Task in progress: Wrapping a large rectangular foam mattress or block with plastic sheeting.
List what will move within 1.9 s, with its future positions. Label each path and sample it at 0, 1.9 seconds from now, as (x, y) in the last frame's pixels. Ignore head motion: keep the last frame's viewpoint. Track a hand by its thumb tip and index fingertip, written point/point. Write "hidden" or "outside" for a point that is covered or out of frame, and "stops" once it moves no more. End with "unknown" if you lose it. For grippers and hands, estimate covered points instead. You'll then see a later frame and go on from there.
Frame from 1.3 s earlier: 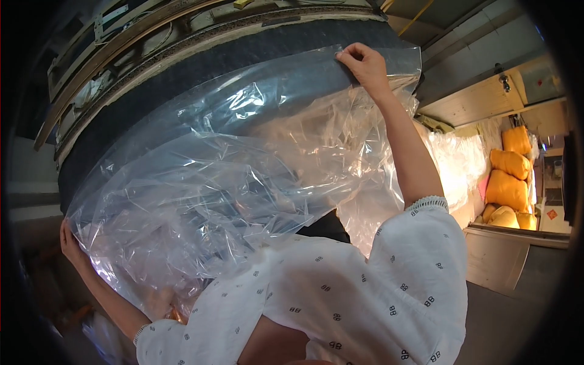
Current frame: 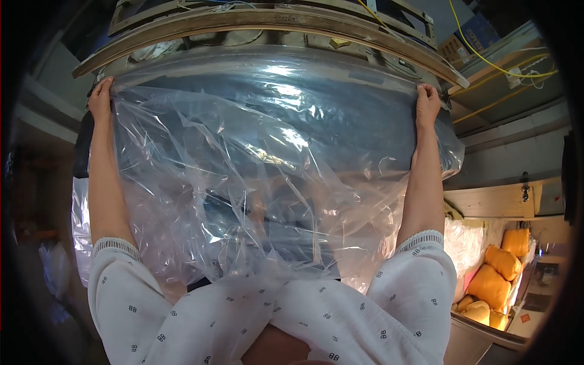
large clear plastic sheet: (265, 164) (261, 202)
left hand: (109, 79)/(110, 77) (51, 213)/(46, 205)
right hand: (421, 85)/(420, 87) (367, 154)/(369, 142)

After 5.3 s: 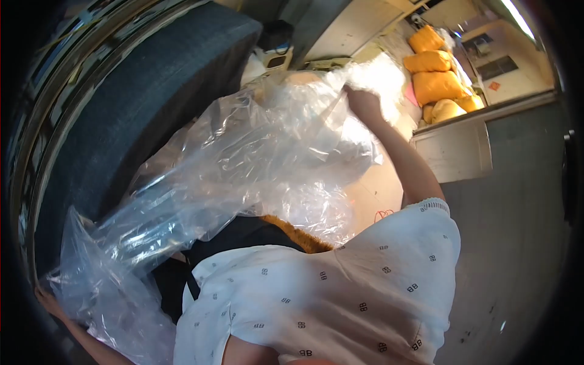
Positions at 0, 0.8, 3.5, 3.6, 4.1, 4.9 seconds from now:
large clear plastic sheet: (219, 178) (148, 188) (148, 201) (149, 198) (152, 200) (147, 204)
right hand: (351, 96)/(348, 93) (217, 13)/(228, 4) (237, 55)/(239, 25) (232, 55)/(235, 26) (225, 52)/(218, 47) (166, 52)/(165, 47)

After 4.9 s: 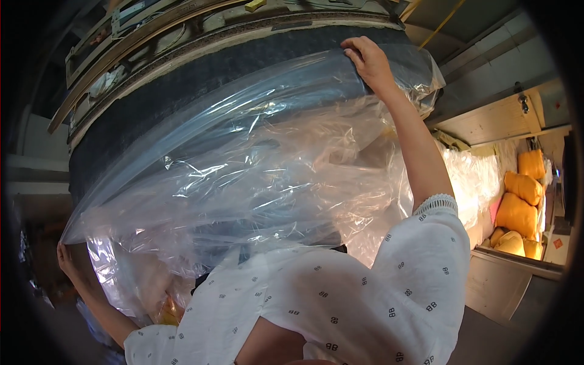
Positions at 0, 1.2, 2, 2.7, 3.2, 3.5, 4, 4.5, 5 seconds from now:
large clear plastic sheet: (251, 164) (196, 148) (192, 146) (168, 176) (230, 166) (267, 155) (293, 143) (278, 130) (237, 166)
left hand: (60, 246)/(61, 241) (77, 128)/(78, 131) (71, 137)/(77, 142) (58, 190)/(60, 185) (41, 202)/(35, 199) (121, 122)/(124, 114) (155, 97)/(153, 98) (157, 102)/(156, 105) (112, 222)/(106, 223)
right hand: (347, 50)/(348, 45) (388, 14)/(396, 17) (417, 13)/(406, 19) (401, 45)/(404, 48) (421, 121)/(414, 118) (392, 145)/(387, 136) (407, 122)/(401, 126) (388, 31)/(387, 28) (306, 43)/(312, 43)

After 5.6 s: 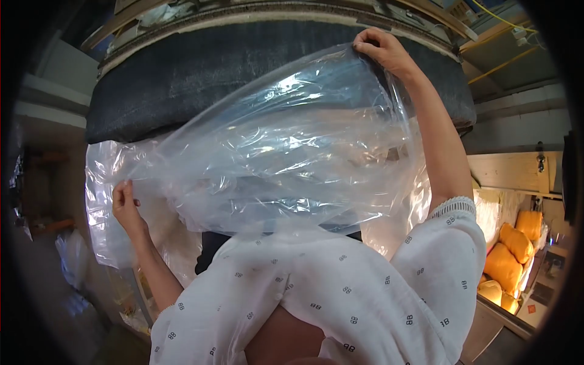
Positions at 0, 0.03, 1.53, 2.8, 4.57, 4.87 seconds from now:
large clear plastic sheet: (283, 155) (284, 146) (272, 106) (304, 163) (328, 112) (313, 112)
left hand: (127, 184)/(128, 184) (120, 177)/(122, 176) (143, 36)/(143, 39) (380, 109)/(380, 100) (79, 119)/(78, 119) (83, 113)/(81, 112)
right hand: (358, 49)/(357, 44) (365, 41)/(363, 37) (419, 20)/(416, 30) (401, 115)/(378, 113) (466, 100)/(474, 103) (468, 93)/(477, 84)

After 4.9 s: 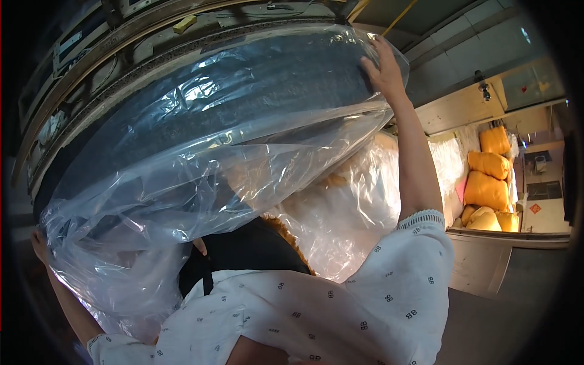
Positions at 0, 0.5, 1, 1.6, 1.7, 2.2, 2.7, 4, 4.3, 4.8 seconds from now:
large clear plastic sheet: (205, 160) (216, 160) (192, 186) (165, 186) (136, 212) (144, 213) (195, 262) (206, 221) (216, 214) (210, 204)
right hand: (371, 59)/(379, 44) (369, 64)/(380, 45) (359, 50)/(360, 52) (226, 265)/(209, 236) (202, 253)/(185, 222) (341, 197)/(323, 178) (497, 178)/(504, 168) (345, 201)/(343, 206) (376, 152)/(376, 152) (349, 172)/(359, 164)

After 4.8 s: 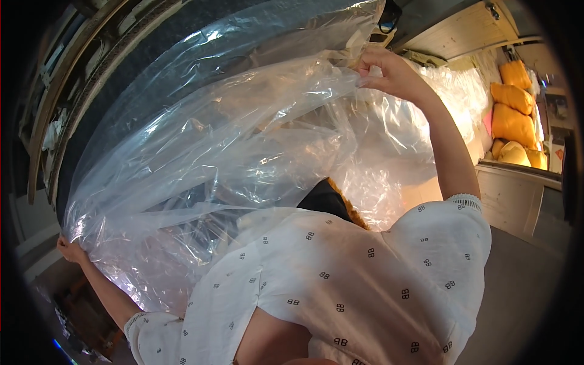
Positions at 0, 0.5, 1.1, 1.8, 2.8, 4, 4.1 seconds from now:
large clear plastic sheet: (224, 146) (236, 135) (213, 149) (178, 151) (154, 140) (127, 202) (127, 202)
left hand: (61, 237)/(60, 238) (61, 240)/(60, 242) (62, 290)/(62, 282) (50, 201)/(51, 200) (52, 215)/(53, 212) (48, 270)/(49, 263) (49, 271)/(49, 264)
right hand: (364, 80)/(372, 70) (409, 33)/(404, 36) (307, 1)/outside outside outside outside outside

